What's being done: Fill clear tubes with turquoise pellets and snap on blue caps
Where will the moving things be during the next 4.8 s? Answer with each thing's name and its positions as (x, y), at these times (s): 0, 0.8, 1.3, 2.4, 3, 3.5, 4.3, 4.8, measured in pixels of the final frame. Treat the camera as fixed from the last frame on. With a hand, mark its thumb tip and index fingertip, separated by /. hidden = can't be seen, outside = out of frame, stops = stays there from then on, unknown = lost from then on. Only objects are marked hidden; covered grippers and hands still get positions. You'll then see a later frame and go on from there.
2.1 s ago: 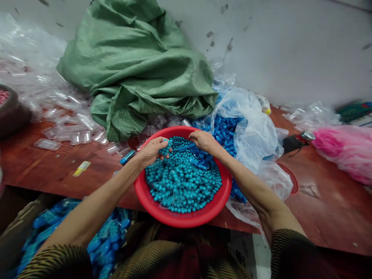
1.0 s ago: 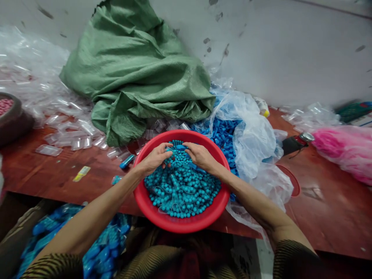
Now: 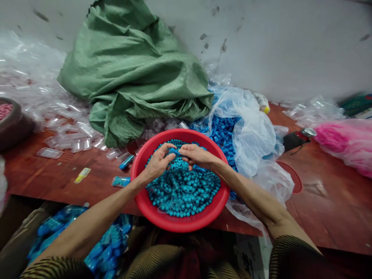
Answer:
clear tube of turquoise pellets with blue cap: (174, 155) (173, 158) (175, 154) (176, 157) (173, 154) (169, 148) (114, 157) (114, 157)
left hand: (176, 154)/(176, 149) (177, 157)/(177, 148) (177, 152)/(178, 144) (179, 159)/(178, 152) (179, 155)/(178, 145) (174, 145)/(170, 140) (144, 158)/(146, 155) (156, 168)/(158, 168)
right hand: (176, 151)/(183, 154) (166, 176)/(172, 147) (178, 150)/(171, 144) (180, 153)/(179, 157) (169, 168)/(172, 143) (163, 160)/(169, 140) (160, 158)/(155, 157) (160, 162)/(157, 159)

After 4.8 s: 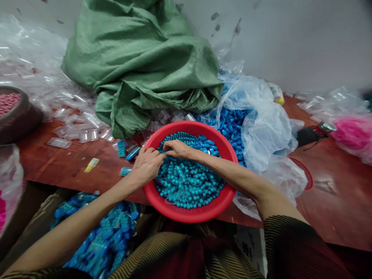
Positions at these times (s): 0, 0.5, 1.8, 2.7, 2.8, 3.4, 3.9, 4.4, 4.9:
clear tube of turquoise pellets with blue cap: hidden hidden (168, 145) (181, 146) (182, 148) (182, 149) (182, 151) (183, 147) (182, 151)
left hand: (163, 161)/(164, 161) (163, 159)/(166, 153) (173, 137)/(171, 137) (184, 148)/(183, 140) (184, 149)/(184, 139) (185, 150)/(185, 143) (184, 154)/(187, 147) (185, 149)/(185, 142) (182, 153)/(186, 140)
right hand: (166, 154)/(163, 152) (172, 152)/(167, 148) (200, 131)/(197, 132) (187, 139)/(184, 141) (186, 141)/(187, 145) (186, 147)/(188, 150) (186, 153)/(189, 153) (190, 142)/(191, 134) (176, 164)/(178, 134)

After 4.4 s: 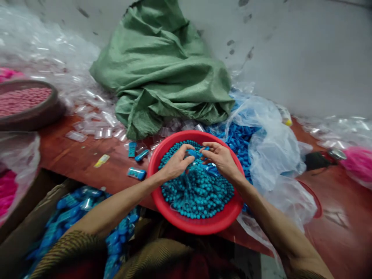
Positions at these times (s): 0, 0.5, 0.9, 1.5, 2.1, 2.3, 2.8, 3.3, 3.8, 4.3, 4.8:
clear tube of turquoise pellets with blue cap: (193, 155) (195, 159) (188, 159) (189, 150) (129, 148) (127, 154) (117, 149) stops
left hand: (195, 158)/(195, 151) (192, 161)/(196, 149) (190, 159)/(191, 154) (191, 148)/(192, 142) (133, 150)/(133, 143) (127, 154)/(123, 144) (178, 156)/(182, 152) (180, 158)/(184, 154) (188, 160)/(193, 155) (196, 148)/(194, 148) (192, 149)/(189, 150)
right hand: (201, 151)/(202, 144) (184, 171)/(190, 143) (182, 169)/(184, 143) (181, 164)/(187, 137) (190, 159)/(187, 154) (191, 165)/(188, 158) (192, 163)/(189, 160) (191, 161)/(191, 160) (191, 156)/(192, 155) (202, 155)/(199, 153) (215, 153)/(207, 148)

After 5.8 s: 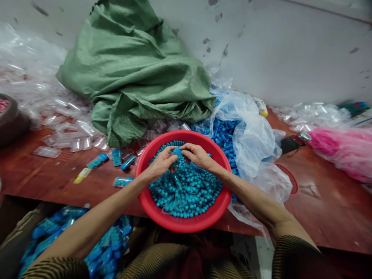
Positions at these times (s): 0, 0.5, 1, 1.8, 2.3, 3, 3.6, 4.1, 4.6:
clear tube of turquoise pellets with blue cap: (177, 154) (172, 155) (175, 153) (139, 156) (98, 170) stops
clear tube of turquoise pellets with blue cap: hidden hidden hidden hidden hidden (169, 148) (172, 157) (175, 155) (176, 154)
left hand: (181, 156)/(179, 149) (177, 154)/(176, 148) (179, 155)/(178, 146) (145, 153)/(143, 148) (128, 164)/(131, 160) (171, 147)/(172, 143) (180, 152)/(176, 153) (180, 154)/(177, 153) (182, 157)/(179, 146)
right hand: (181, 152)/(178, 152) (180, 156)/(173, 153) (176, 158)/(173, 149) (164, 162)/(159, 154) unknown

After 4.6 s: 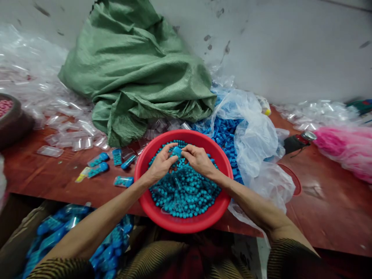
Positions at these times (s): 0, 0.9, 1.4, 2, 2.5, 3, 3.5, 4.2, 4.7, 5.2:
clear tube of turquoise pellets with blue cap: (176, 154) (180, 155) (174, 150) (144, 162) (118, 172) stops
clear tube of turquoise pellets with blue cap: hidden hidden hidden hidden (187, 165) (185, 157) (179, 155) stops
left hand: (181, 156)/(179, 145) (186, 158)/(183, 146) (183, 149)/(181, 143) (138, 155)/(141, 148) (186, 169)/(186, 173) (187, 164)/(184, 155) (183, 157)/(181, 155) (184, 160)/(182, 156) (186, 161)/(185, 151) (185, 157)/(183, 149)
right hand: (181, 153)/(180, 155) (175, 166)/(176, 144) (169, 164)/(170, 137) (195, 167)/(185, 167) (193, 161)/(186, 163) (194, 154)/(188, 154) (194, 162)/(196, 158) (189, 151)/(186, 150) (186, 152)/(186, 154) (184, 157)/(182, 162)

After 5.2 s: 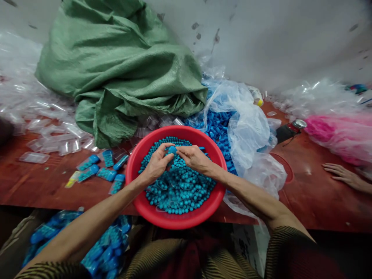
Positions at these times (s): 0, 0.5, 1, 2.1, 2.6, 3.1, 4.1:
clear tube of turquoise pellets with blue cap: (171, 153) (172, 149) (172, 151) (171, 145) (141, 153) (75, 202) (75, 202)
left hand: (177, 155)/(175, 147) (176, 153)/(174, 143) (179, 151)/(176, 140) (177, 139)/(175, 134) (146, 150)/(143, 142) unknown
right hand: (176, 154)/(175, 159) (178, 145)/(174, 134) (166, 165)/(168, 136) (165, 155)/(168, 130) (167, 166)/(165, 154) (179, 173)/(177, 170) (180, 169)/(178, 166)

